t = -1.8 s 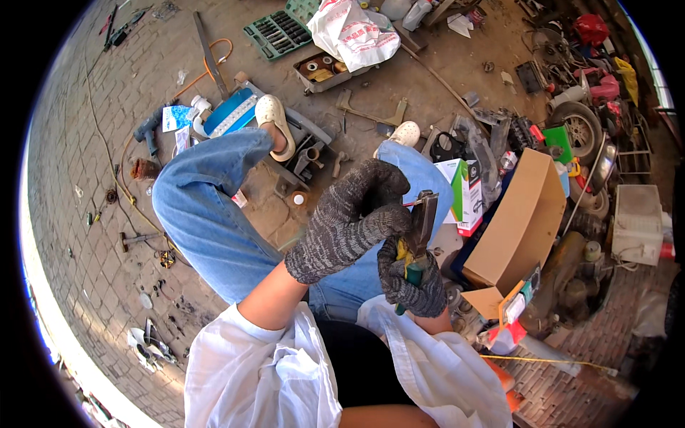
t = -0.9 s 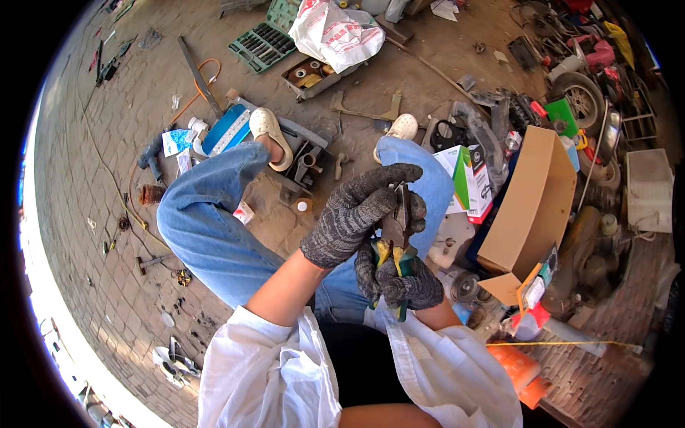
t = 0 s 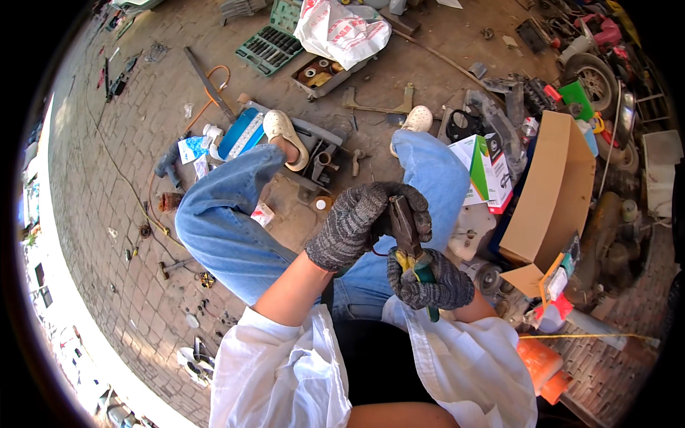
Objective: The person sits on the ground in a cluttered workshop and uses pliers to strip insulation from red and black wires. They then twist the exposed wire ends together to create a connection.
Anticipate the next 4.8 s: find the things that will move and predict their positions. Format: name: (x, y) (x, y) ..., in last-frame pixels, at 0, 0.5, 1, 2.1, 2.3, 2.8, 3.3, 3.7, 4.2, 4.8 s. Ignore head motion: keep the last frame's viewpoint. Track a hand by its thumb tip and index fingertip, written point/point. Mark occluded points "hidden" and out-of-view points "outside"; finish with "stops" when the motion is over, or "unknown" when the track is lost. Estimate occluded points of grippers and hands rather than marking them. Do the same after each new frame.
green and yellow handled pliers: (412, 253) (412, 248) (419, 250) (415, 229) (415, 233) (420, 236) (419, 239) (412, 245) (411, 243) (421, 264)
thin red wire: (375, 250) (380, 221) (384, 190) (384, 179) (381, 184) (359, 254) (368, 239) (346, 254) (363, 234) (372, 217)
left hand: (381, 190)/(422, 202) (417, 203)/(430, 182) (371, 198)/(379, 179) (374, 186)/(377, 171) (372, 193)/(375, 175) (385, 202)/(399, 180) (388, 208)/(405, 188) (381, 206)/(397, 203) (389, 205)/(399, 179) (372, 241)/(395, 186)
right hand: (404, 296)/(396, 285) (394, 279)/(387, 270) (403, 287)/(396, 238) (405, 261)/(402, 243) (408, 260)/(406, 242) (409, 266)/(409, 246) (408, 267)/(405, 245) (402, 273)/(401, 251) (409, 277)/(402, 249) (425, 311)/(409, 292)

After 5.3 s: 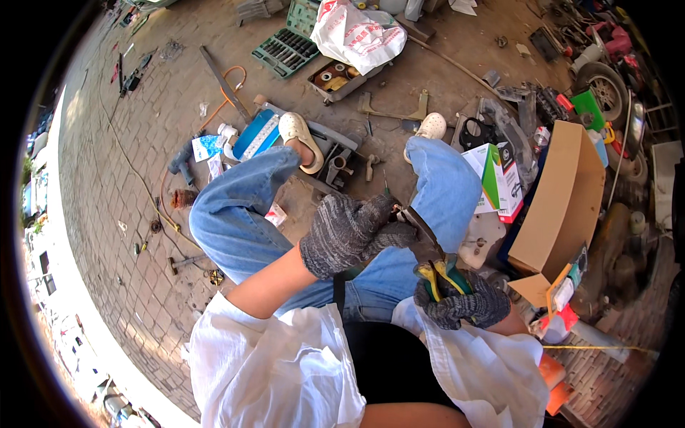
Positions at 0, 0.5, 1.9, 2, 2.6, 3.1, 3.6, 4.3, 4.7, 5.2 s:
green and yellow handled pliers: (435, 265) (428, 248) (413, 235) (414, 234) (451, 215) (484, 179) (458, 173) (421, 208) (408, 218) (408, 224)
thin red wire: (394, 211) (391, 237) (375, 268) (367, 276) (401, 242) (428, 212) (410, 192) hidden hidden (373, 173)
left hand: (398, 242)/(386, 206) (391, 194)/(411, 201) (389, 192)/(393, 169) (390, 190)/(397, 167) (391, 187)/(390, 173) (420, 226)/(423, 207) (400, 203)/(400, 189) (383, 194)/(383, 171) (367, 190)/(370, 169) (359, 188)/(362, 172)
right hand: (433, 310)/(420, 301) (421, 283)/(418, 257) (402, 272)/(399, 247) (404, 271)/(399, 246) (403, 240)/(426, 205) (443, 201)/(448, 172) (436, 193)/(433, 174) (409, 237)/(409, 213) (401, 248)/(406, 221) (400, 253)/(402, 230)

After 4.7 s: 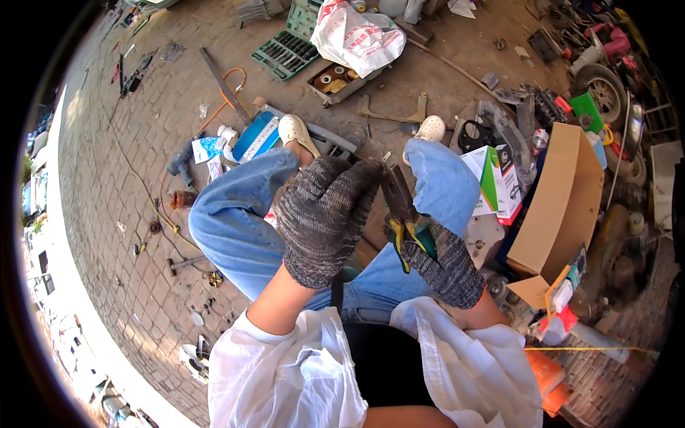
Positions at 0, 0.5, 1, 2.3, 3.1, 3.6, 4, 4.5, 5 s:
green and yellow handled pliers: (407, 219) (406, 226) (393, 237) (415, 230) (408, 229) (412, 229) (401, 225) (405, 220) (417, 255)
thin red wire: hidden (372, 174) (367, 185) (408, 188) (362, 120) (389, 98) (383, 126) (348, 112) (367, 141)
left hand: (366, 191)/(369, 170) (357, 189)/(361, 173) (344, 195)/(355, 183) (378, 183)/(379, 185) (375, 206)/(377, 186) (372, 205)/(373, 197) (370, 211)/(371, 193) (344, 187)/(343, 181) (340, 215)/(339, 207)
right hand: (400, 250)/(404, 222) (398, 254)/(401, 232) (398, 261)/(390, 250) (412, 242)/(417, 202) (399, 244)/(405, 212) (405, 245)/(409, 210) (406, 238)/(406, 206) (393, 246)/(391, 213) (418, 242)/(404, 246)

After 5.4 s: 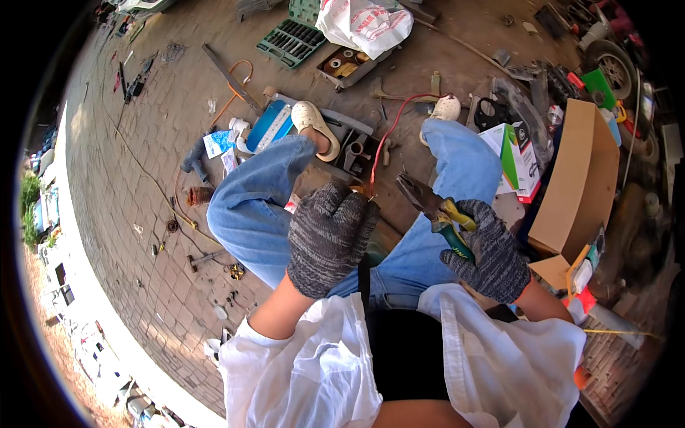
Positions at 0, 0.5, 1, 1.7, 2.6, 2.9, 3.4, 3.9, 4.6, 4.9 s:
green and yellow handled pliers: (441, 213) (429, 224) (430, 233) (415, 257) (417, 252) (419, 252) (405, 240) (414, 246) (405, 232) (411, 219)
thin red wire: (393, 125) (389, 157) (388, 168) (381, 210) (386, 193) (390, 194) (363, 149) (441, 147) (377, 124) (390, 131)
left hand: (365, 210)/(362, 203) (359, 223)/(356, 209) (359, 234)/(361, 222) (361, 249)/(356, 247) (357, 246)/(359, 237) (361, 248)/(361, 239) (362, 220)/(362, 210) (357, 209)/(365, 203) (368, 204)/(366, 204) (355, 189)/(356, 218)
right hand: (447, 255)/(456, 218) (446, 262)/(447, 231) (447, 270)/(442, 213) (440, 291)/(434, 246) (442, 286)/(438, 242) (442, 285)/(441, 241) (413, 265)/(425, 252) (420, 286)/(426, 235) (404, 258)/(413, 240) (407, 237)/(416, 219)

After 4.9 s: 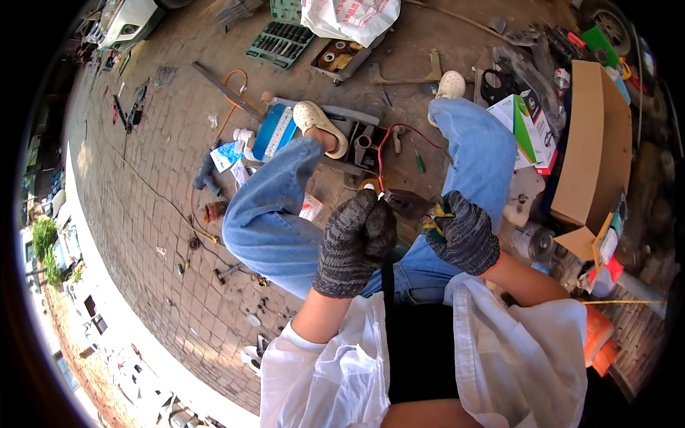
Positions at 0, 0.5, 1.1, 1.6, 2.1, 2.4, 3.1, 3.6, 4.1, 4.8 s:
green and yellow handled pliers: (429, 213) (431, 217) (414, 247) (426, 198) (412, 152) (384, 174) (461, 232) (453, 236) (465, 232) (468, 235)
thin red wire: (392, 127) (339, 122) (386, 144) (381, 138) (376, 164) (392, 225) (286, 242) (286, 245) (284, 241) (401, 216)
left hand: (364, 195)/(369, 225) (364, 202)/(375, 210) (365, 207)/(363, 198) (370, 212)/(364, 203) (388, 237)/(380, 219) (383, 230)/(383, 206) (363, 228)/(377, 209) (361, 224)/(371, 205) (370, 222)/(377, 204) (391, 237)/(396, 218)
right hand: (427, 232)/(435, 212) (424, 260)/(426, 213) (433, 288)/(411, 256) (414, 230)/(414, 207) (383, 196)/(390, 175) (394, 210)/(380, 203) (475, 284)/(462, 231) (469, 283)/(457, 229) (471, 275)/(466, 236) (475, 281)/(467, 233)

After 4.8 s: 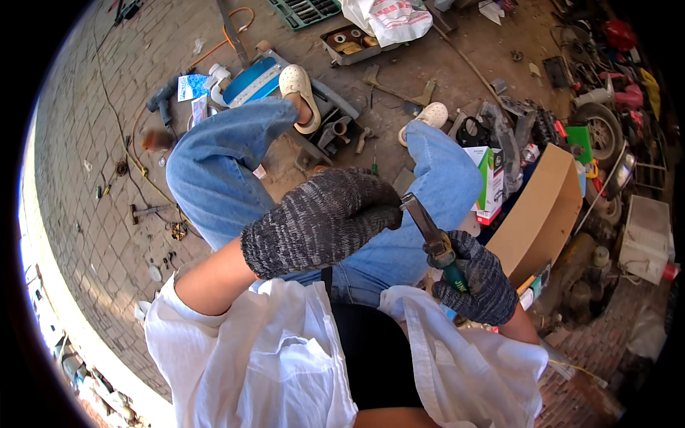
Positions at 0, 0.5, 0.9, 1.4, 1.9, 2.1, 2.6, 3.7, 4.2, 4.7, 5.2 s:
green and yellow handled pliers: (438, 247) (434, 245) (439, 241) (440, 249) (414, 267) (406, 258) (400, 241) (402, 233) (375, 210) (377, 202) (390, 192)
thin red wire: (401, 207) (409, 204) (415, 203) (423, 201) (406, 194) (399, 191) (382, 184) (286, 189) (297, 194) (304, 197) (292, 182)
left hand: (388, 224)/(392, 208) (389, 214)/(388, 207) (395, 208)/(398, 198) (419, 205)/(425, 176) (424, 234)/(425, 202) (400, 225)/(416, 189) (380, 188)/(394, 171) (372, 179)/(375, 170) (360, 180)/(362, 172) (362, 181)/(363, 162) (355, 180)/(359, 160)
right hand: (434, 292)/(437, 245) (430, 284)/(433, 248) (431, 275)/(438, 240) (418, 284)/(420, 245) (404, 299)/(402, 267) (400, 295)/(396, 262) (395, 282)/(391, 251) (402, 274)/(387, 261) (374, 225)/(361, 228) (370, 219)/(369, 213) (390, 201)/(400, 184)

